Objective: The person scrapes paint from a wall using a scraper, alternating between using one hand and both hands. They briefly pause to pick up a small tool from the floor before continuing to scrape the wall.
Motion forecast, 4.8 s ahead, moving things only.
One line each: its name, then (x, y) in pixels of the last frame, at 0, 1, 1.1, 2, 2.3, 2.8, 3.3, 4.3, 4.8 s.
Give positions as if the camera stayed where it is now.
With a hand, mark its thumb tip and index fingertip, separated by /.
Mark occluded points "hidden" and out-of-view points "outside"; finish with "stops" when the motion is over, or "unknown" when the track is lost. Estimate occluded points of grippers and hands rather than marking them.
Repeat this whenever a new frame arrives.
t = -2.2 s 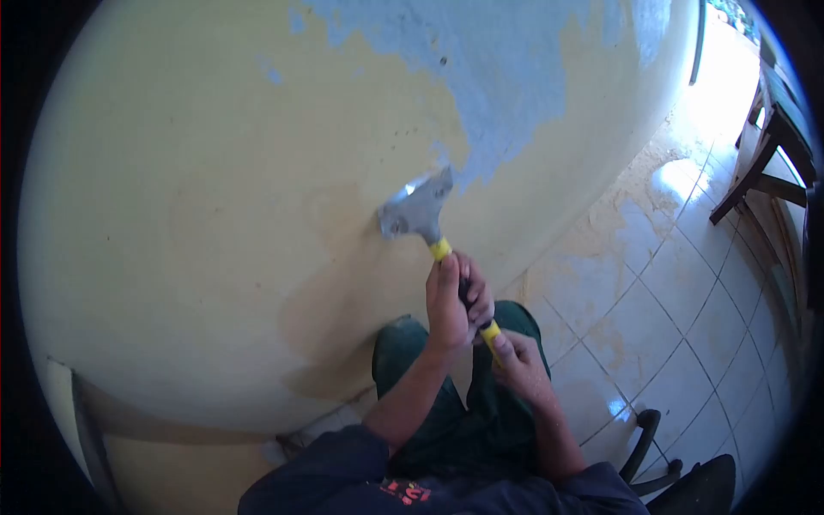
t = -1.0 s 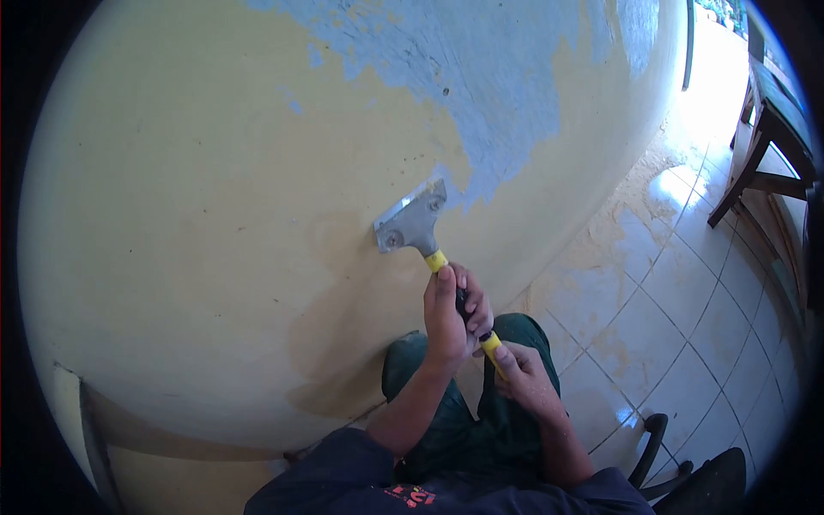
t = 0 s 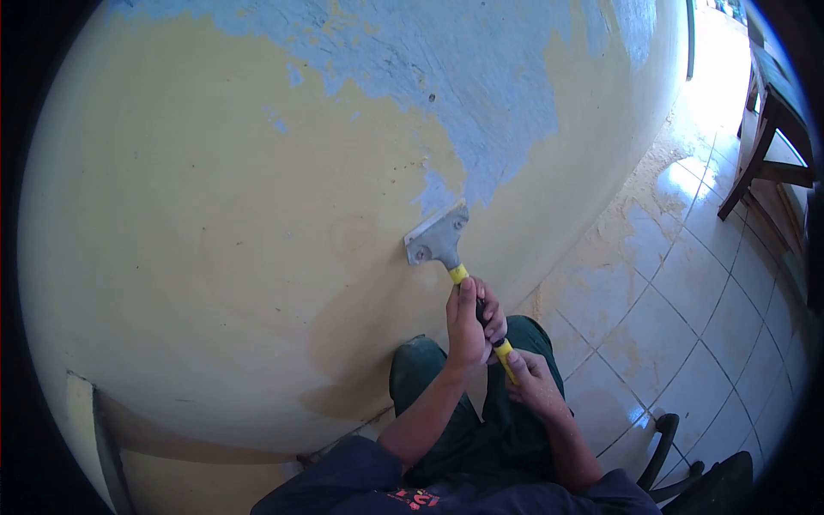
metal paint scraper with yellow and black handle: (466, 287) (465, 266) (462, 275) (455, 261) (448, 247) (473, 265) (462, 250) (460, 254) (453, 256)
left hand: (461, 277)/(481, 294) (458, 261)/(478, 279) (458, 259)/(478, 278) (445, 249)/(469, 268) (435, 240)/(461, 261) (467, 254)/(487, 273) (456, 243)/(477, 263) (455, 247)/(478, 264) (446, 240)/(470, 259)
right hand: (511, 352)/(492, 365) (516, 337)/(493, 352) (515, 344)/(493, 359) (510, 334)/(490, 349) (508, 324)/(485, 341) (519, 338)/(499, 352) (513, 330)/(492, 344) (516, 329)/(497, 346) (514, 331)/(492, 351)

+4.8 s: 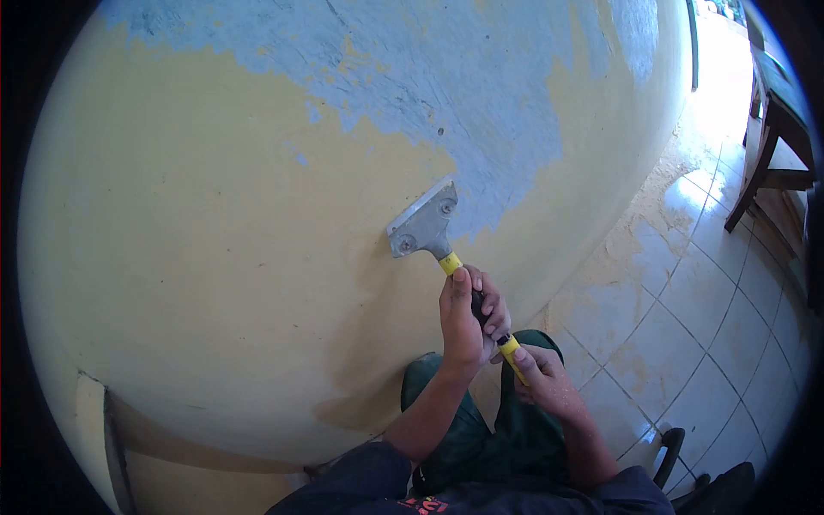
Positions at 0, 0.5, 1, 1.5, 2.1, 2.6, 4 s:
metal paint scraper with yellow and black handle: (461, 279) (469, 285) (467, 287) (466, 290) (479, 293) stops
left hand: (454, 265)/(476, 283) (464, 278)/(485, 295) (460, 277)/(482, 294) (459, 273)/(480, 289) (474, 284)/(492, 300) (465, 283)/(486, 298) (475, 282)/(492, 297)

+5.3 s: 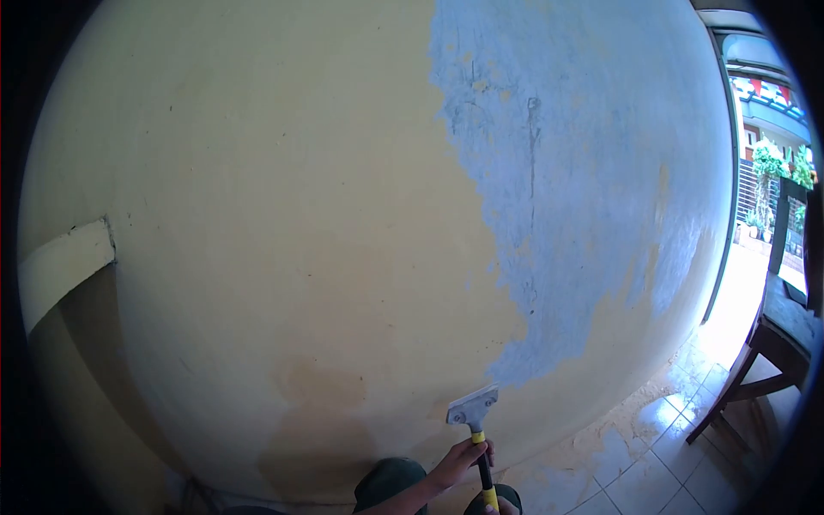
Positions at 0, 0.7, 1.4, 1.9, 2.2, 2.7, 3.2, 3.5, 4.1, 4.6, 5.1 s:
metal paint scraper with yellow and black handle: (482, 454) (532, 431) (530, 431) (540, 435) (524, 446) (515, 419) (520, 415) (523, 412) (516, 398) (520, 413) (518, 414)
left hand: (482, 443)/(492, 450) (426, 450)/(441, 446) (384, 437)/(378, 421) (380, 435)/(376, 421) (381, 437)/(378, 424) (490, 462)/(503, 449) (537, 430)/(529, 424) (541, 421)/(528, 422) (539, 405)/(525, 408) (539, 420)/(526, 420) (536, 422)/(524, 420)
right hand: (483, 508)/(476, 500) (514, 484)/(505, 478) (510, 475)/(491, 484) (517, 478)/(494, 483) (524, 483)/(521, 485) (539, 462)/(538, 448) (544, 460)/(546, 442) (547, 456)/(548, 439) (542, 452)/(542, 436) (543, 456)/(543, 441) (539, 456)/(537, 441)

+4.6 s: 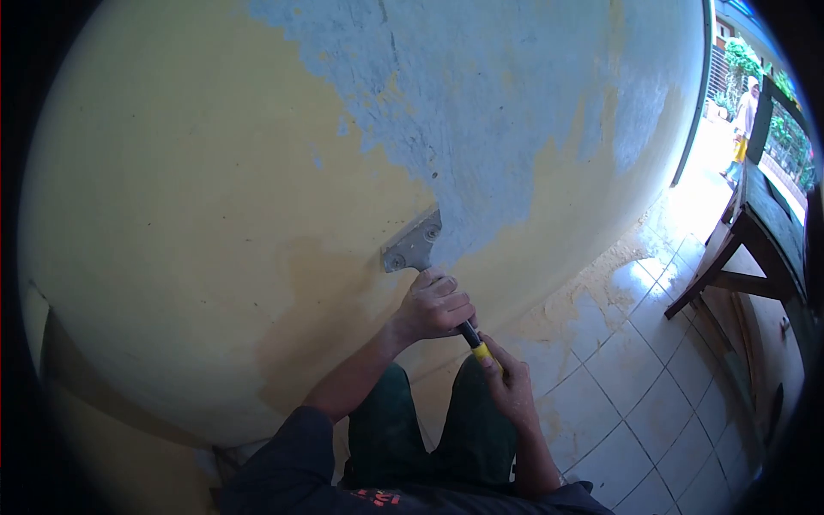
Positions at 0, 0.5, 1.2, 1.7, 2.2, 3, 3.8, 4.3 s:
metal paint scraper with yellow and black handle: (451, 305) (448, 307) (449, 306) (451, 306) (446, 306) (445, 302) (536, 301) (536, 289)
left hand: (475, 314)/(458, 316) (471, 317)/(454, 316) (471, 313)/(456, 314) (471, 311)/(454, 312) (467, 310)/(450, 310) (465, 307)/(451, 308) (438, 362)/(461, 348) (318, 314)/(293, 290)
right hand: (487, 358)/(486, 337) (482, 359)/(480, 338) (486, 349)/(483, 329) (484, 352)/(482, 330) (481, 350)/(478, 330) (479, 346)/(474, 327) (500, 355)/(502, 350) (510, 329)/(504, 331)

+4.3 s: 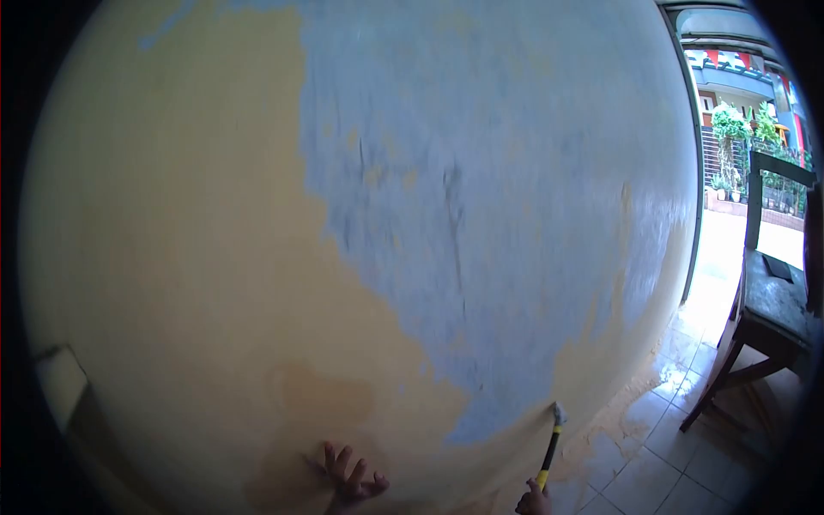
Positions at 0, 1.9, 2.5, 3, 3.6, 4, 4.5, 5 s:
metal paint scraper with yellow and black handle: (552, 447) hidden outside hidden hidden (86, 163) hidden hidden

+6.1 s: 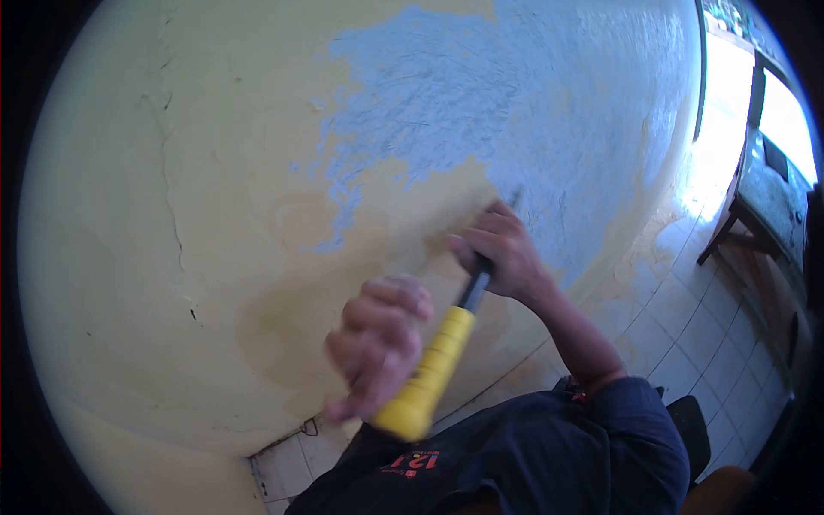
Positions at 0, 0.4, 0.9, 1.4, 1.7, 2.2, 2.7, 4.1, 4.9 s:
metal paint scraper with yellow and black handle: (478, 283) (547, 359) (604, 289) (630, 233) (628, 206) (583, 192) (592, 177) (571, 182) (565, 192)
left hand: (331, 396)/(389, 352) (536, 306)/(566, 314) (589, 244)/(611, 251) (602, 196)/(611, 196) (594, 175)/(612, 183) (549, 192)/(570, 185) (609, 177)/(583, 167) (573, 170)/(562, 189) (577, 175)/(566, 195)
right hand: (456, 246)/(483, 260) (539, 327)/(558, 318) (642, 290)/(658, 259) (669, 294)/(659, 278) (681, 245)/(672, 224) (654, 199)/(635, 188) (666, 165)/(648, 170) (680, 162)/(683, 181) (674, 177)/(680, 184)

